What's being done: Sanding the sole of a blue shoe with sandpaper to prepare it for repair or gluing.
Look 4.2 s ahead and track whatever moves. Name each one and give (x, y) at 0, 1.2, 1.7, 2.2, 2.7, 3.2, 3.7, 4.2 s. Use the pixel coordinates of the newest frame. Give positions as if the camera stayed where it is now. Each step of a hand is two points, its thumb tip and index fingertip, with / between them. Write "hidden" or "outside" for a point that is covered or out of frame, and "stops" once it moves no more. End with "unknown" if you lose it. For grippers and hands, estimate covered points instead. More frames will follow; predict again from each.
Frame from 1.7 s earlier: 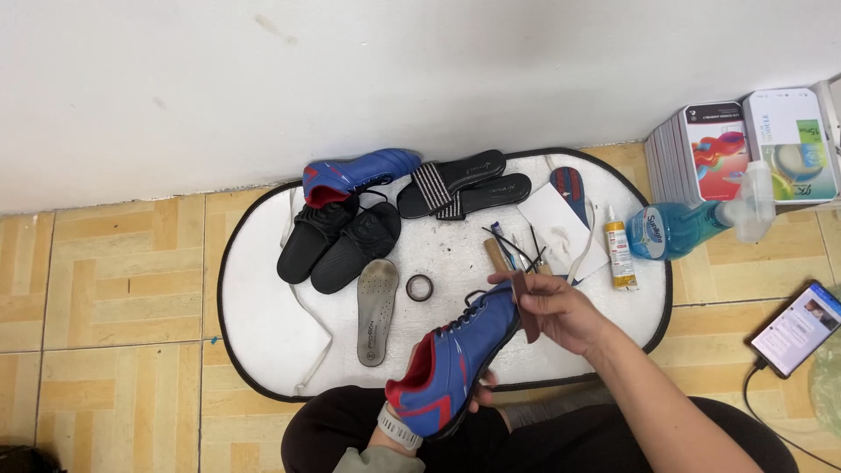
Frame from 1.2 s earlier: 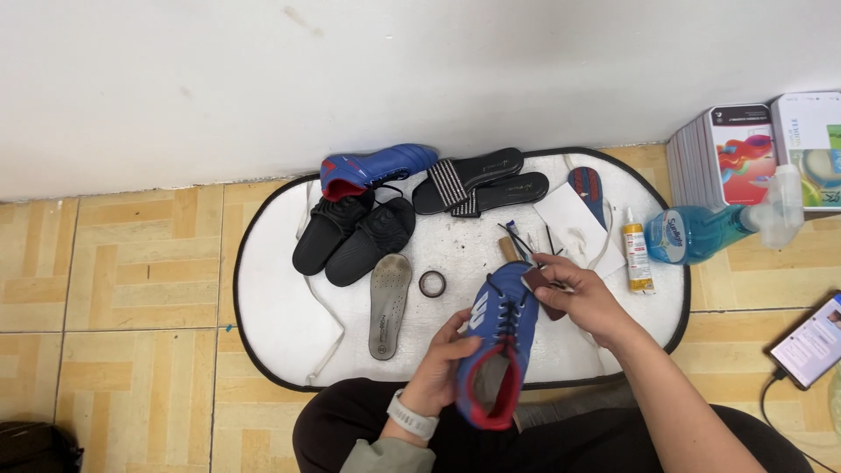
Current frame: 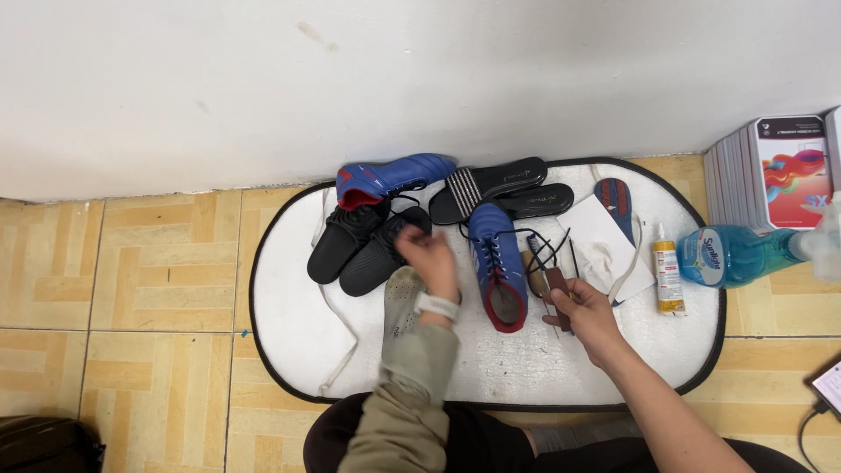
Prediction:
blue shoe with exposed tan underside: (393, 177) (420, 290) (451, 394) (465, 399) (463, 405) (467, 405) (470, 403) (452, 393)
reddish-brown sandpaper strip: (559, 298) (544, 333) (519, 387) (554, 339) (531, 345) (522, 358) (534, 319) (694, 292)
left hand: (443, 233)/(416, 229) (366, 296)/(374, 258) (443, 317)/(475, 330) (480, 330)/(495, 349) (485, 332)/(488, 362) (484, 328)/(499, 349) (484, 329)/(498, 349) (456, 322)/(460, 337)
right hand: (554, 292)/(548, 292) (557, 341)/(552, 341) (522, 383)/(519, 380) (538, 360)/(535, 362) (513, 371)/(514, 369) (522, 396)/(509, 398) (532, 324)/(519, 328) (697, 303)/(698, 294)

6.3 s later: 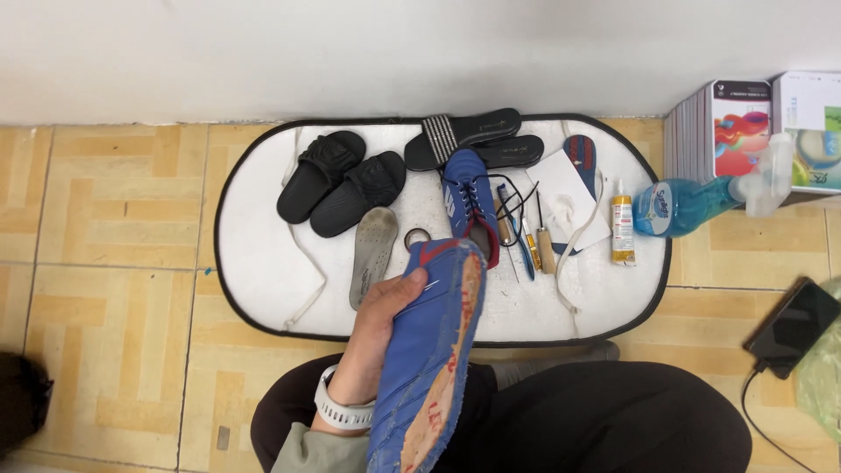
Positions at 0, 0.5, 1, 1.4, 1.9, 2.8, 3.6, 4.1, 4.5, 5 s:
blue shoe with exposed tan underside: (428, 355) (439, 365) (438, 368) (437, 380) (424, 389) (435, 388) (438, 381) stops
reddish-brown sandpaper strip: hidden (465, 378) (498, 336) (510, 325) (526, 326) (502, 316) (482, 326) (474, 356) (473, 353) (518, 288)
left hand: (434, 258)/(439, 302) (450, 275)/(471, 296) (452, 290)/(464, 323) (440, 307)/(465, 328) (419, 313)/(440, 329) (439, 312)/(460, 335) (441, 309)/(455, 337) (443, 308)/(457, 336) (443, 310)/(459, 337) (436, 301)/(454, 324)

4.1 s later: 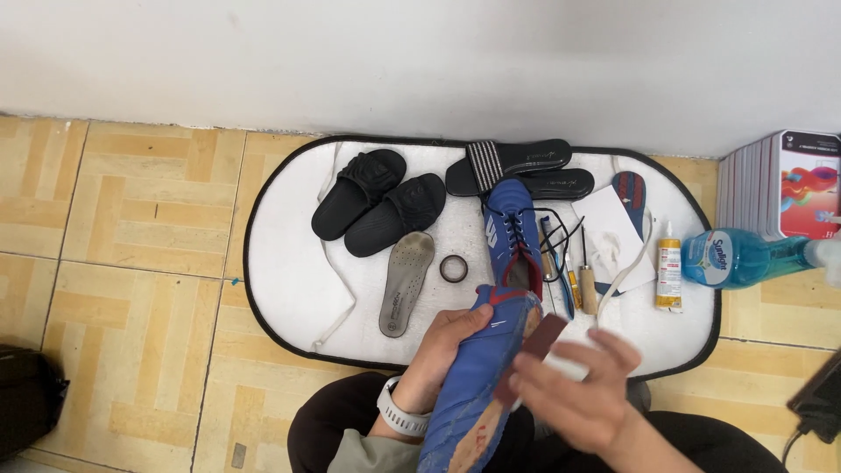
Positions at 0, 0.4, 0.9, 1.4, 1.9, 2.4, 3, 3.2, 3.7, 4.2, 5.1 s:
blue shoe with exposed tan underside: (480, 378) (475, 383) (471, 379) (470, 369) (460, 368) (461, 373) (466, 373) (468, 377) (471, 378) (467, 383) (479, 386)
reddish-brown sandpaper strip: (530, 357) (526, 353) (576, 289) (543, 351) (516, 370) (545, 318) (531, 355) (551, 305) (559, 320) (538, 353) (574, 305)
left hand: (491, 304)/(503, 335) (490, 306)/(504, 336) (479, 297)/(495, 322) (471, 288)/(490, 297) (474, 313)/(494, 299) (471, 291)/(496, 293) (481, 291)/(512, 311) (481, 293)/(508, 292) (487, 297)/(509, 301) (492, 304)/(520, 320) (502, 310)/(510, 340)
right hand: (521, 380)/(517, 386) (517, 376)/(515, 379) (589, 282)/(563, 294) (534, 374)/(528, 372) (510, 397)/(506, 391) (540, 325)/(534, 330) (527, 382)/(520, 376) (564, 308)/(539, 317) (555, 330)/(544, 336) (524, 378)/(524, 375) (574, 316)/(559, 319)

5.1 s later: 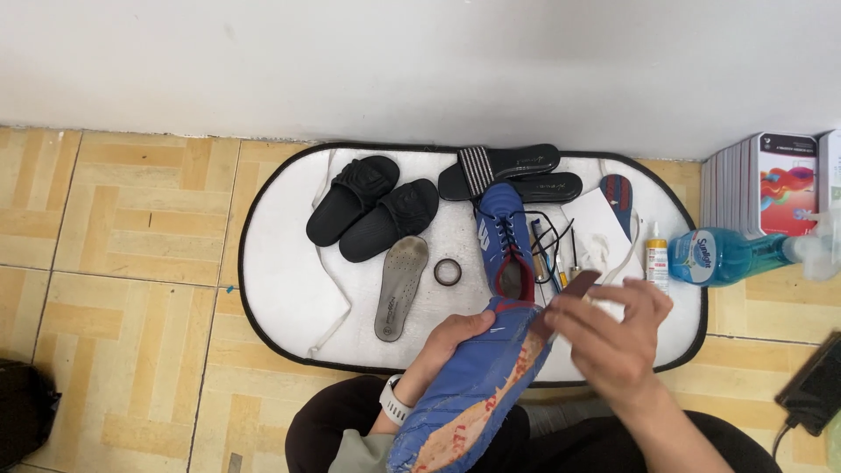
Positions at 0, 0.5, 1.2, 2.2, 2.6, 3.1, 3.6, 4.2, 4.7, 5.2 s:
blue shoe with exposed tan underside: (473, 386) (477, 385) (473, 385) (475, 378) (478, 371) (479, 370) (478, 364) (476, 375) (477, 371) (477, 382)
reddish-brown sandpaper strip: (562, 304) (531, 340) (525, 348) (512, 381) (497, 384) (528, 320) (500, 378) (535, 314) (493, 381) (545, 300)
left hand: (494, 311)/(502, 340) (497, 315)/(499, 347) (491, 311)/(497, 345) (488, 304)/(503, 336) (476, 296)/(466, 331) (474, 296)/(475, 328) (469, 292)/(474, 321) (473, 288)/(473, 329) (473, 295)/(461, 333) (482, 304)/(483, 337)
right hand: (562, 315)/(549, 318) (518, 362)/(519, 363) (509, 368)/(512, 372) (505, 412)/(500, 405) (488, 418)/(489, 409) (541, 318)/(517, 331) (500, 406)/(490, 402) (533, 318)/(522, 328) (494, 404)/(489, 406) (548, 301)/(533, 313)

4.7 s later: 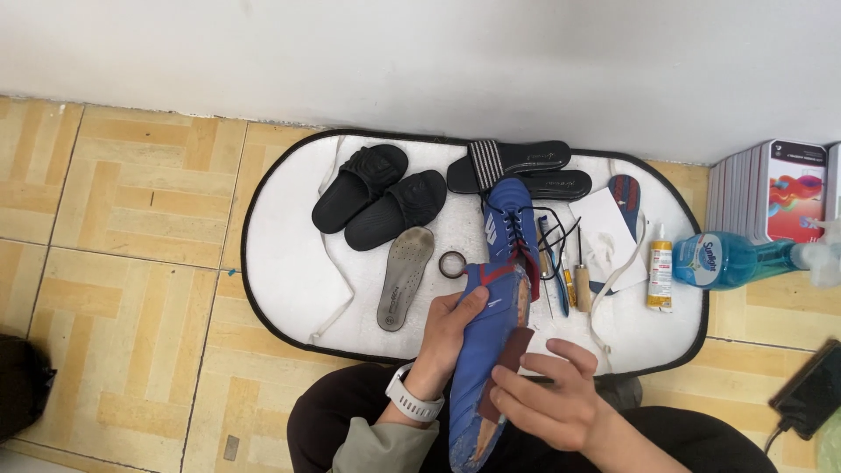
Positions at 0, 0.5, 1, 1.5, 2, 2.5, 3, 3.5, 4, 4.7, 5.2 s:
blue shoe with exposed tan underside: (486, 363) (485, 373) (482, 373) (478, 363) (508, 339) (505, 334) (478, 326) (480, 325) stops
reddish-brown sandpaper strip: (505, 372) (558, 294) (565, 311) (542, 350) (572, 315) (561, 308) (503, 398) (503, 360) (510, 365) (504, 366) (536, 322)
left hand: (484, 287)/(471, 324) (493, 296)/(493, 328) (495, 290)/(506, 314) (487, 301)/(495, 307) (469, 303)/(458, 294) (490, 324)/(497, 275) (482, 325)/(494, 308) (480, 322)/(491, 303) (484, 320)/(485, 296) (492, 323)/(487, 298) (493, 324)/(488, 305)
right hand: (505, 395)/(499, 397) (562, 295)/(545, 307) (572, 303)/(560, 305) (548, 339)/(542, 325) (580, 300)/(568, 299) (576, 296)/(564, 284) (500, 427)/(493, 416) (488, 386)/(491, 384) (500, 385)/(497, 387) (492, 387)/(489, 386) (543, 321)/(525, 330)

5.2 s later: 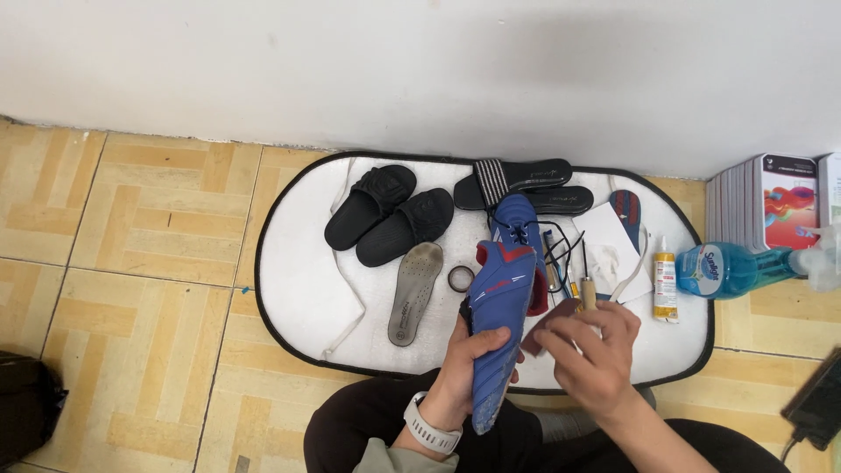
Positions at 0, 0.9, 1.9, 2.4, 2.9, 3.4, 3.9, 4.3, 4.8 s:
reddish-brown sandpaper strip: (549, 327) (541, 338) (536, 353) (539, 349) (539, 346) (566, 324) (553, 360) (556, 345) (554, 341)
left hand: (508, 331)/(501, 314) (505, 332)/(504, 309) (506, 328)/(514, 303) (509, 326)/(513, 299) (508, 327)/(513, 304) (507, 322)/(513, 306) (503, 320)/(509, 304) (500, 319)/(501, 300) (500, 318)/(499, 298)
right hand: (556, 326)/(539, 335) (538, 361)/(530, 353) (526, 377)/(525, 371) (533, 365)/(529, 361) (527, 357)/(529, 355) (578, 328)/(557, 334) (555, 382)/(546, 380) (578, 344)/(581, 340) (552, 347)/(550, 335)

